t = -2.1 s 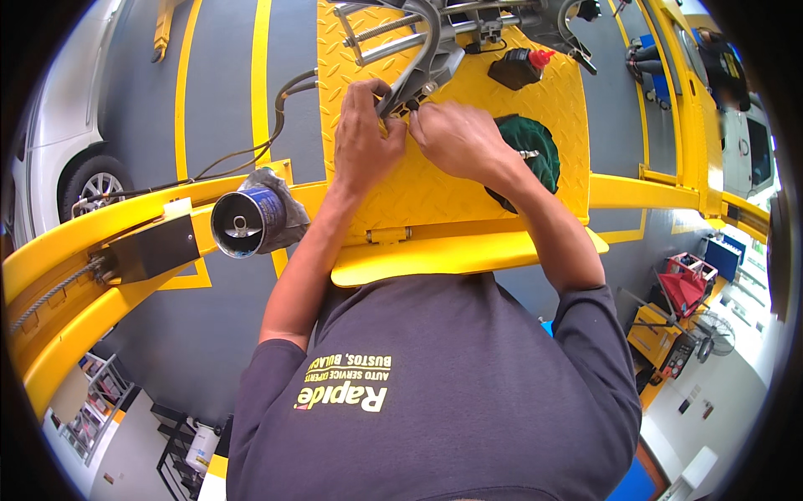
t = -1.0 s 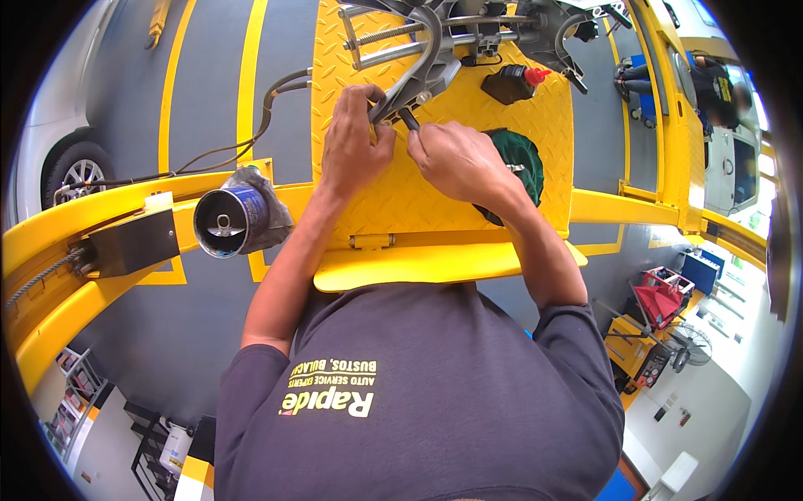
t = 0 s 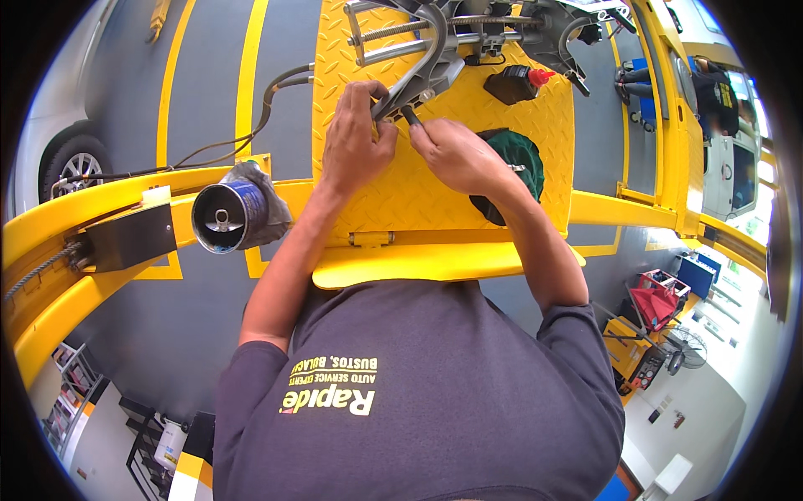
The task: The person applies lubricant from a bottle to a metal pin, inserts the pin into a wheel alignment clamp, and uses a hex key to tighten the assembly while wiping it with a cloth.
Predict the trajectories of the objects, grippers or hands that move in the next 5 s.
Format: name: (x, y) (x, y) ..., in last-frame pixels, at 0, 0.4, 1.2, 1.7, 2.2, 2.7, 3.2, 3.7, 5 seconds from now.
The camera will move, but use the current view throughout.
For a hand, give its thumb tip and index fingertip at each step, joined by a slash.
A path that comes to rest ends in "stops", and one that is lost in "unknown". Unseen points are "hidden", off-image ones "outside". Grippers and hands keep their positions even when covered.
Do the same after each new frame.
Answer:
right hand: (411, 127)/(428, 144) (411, 121)/(429, 143) (414, 129)/(429, 148) (408, 127)/(426, 143) (410, 129)/(427, 144) (408, 128)/(423, 142) (413, 128)/(433, 146) (414, 134)/(432, 146) (431, 142)/(414, 121)

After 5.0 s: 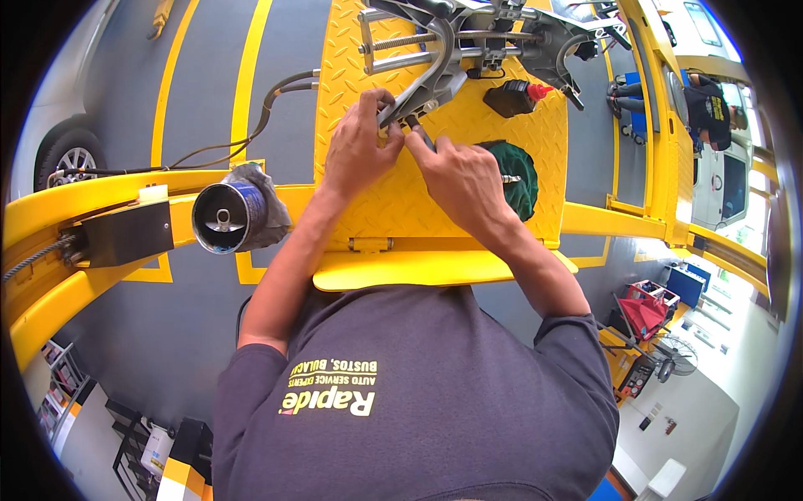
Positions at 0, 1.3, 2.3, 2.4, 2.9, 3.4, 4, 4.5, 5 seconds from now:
black metal pin: (420, 134) (408, 128) (407, 127) (407, 127) (407, 126) (404, 131) (408, 132) (411, 133) (412, 126)
right hand: (432, 152)/(417, 131) (419, 150)/(418, 137) (415, 145)/(413, 127) (414, 143)/(412, 125) (417, 154)/(421, 143) (411, 141)/(419, 130) (409, 138)/(421, 127) (412, 145)/(423, 135) (411, 133)/(424, 121)

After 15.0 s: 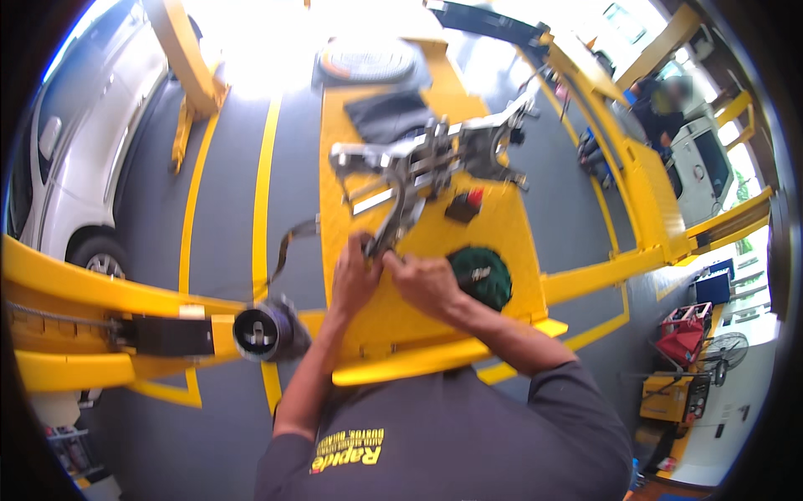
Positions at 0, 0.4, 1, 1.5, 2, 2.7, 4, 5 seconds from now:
right hand: (401, 268)/(396, 265) (404, 273)/(398, 265) (399, 270)/(403, 263) (395, 255)/(405, 245) (401, 264)/(407, 258) (400, 268)/(404, 261) stops

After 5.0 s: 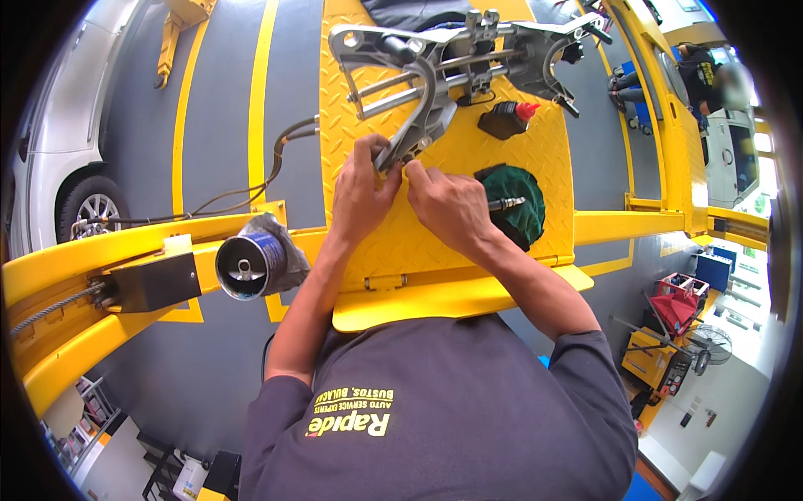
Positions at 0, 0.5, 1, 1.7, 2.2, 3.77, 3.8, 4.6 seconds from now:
black metal pin: (408, 159) (404, 156) (413, 169) (421, 174) (424, 177) (422, 177) (422, 178) (404, 158)
right hand: (418, 184)/(416, 175) (416, 181)/(417, 173) (409, 176)/(417, 165) (408, 164)/(416, 157) (413, 172)/(423, 164) (416, 180)/(423, 166) (417, 181)/(423, 168) (415, 174)/(419, 164)

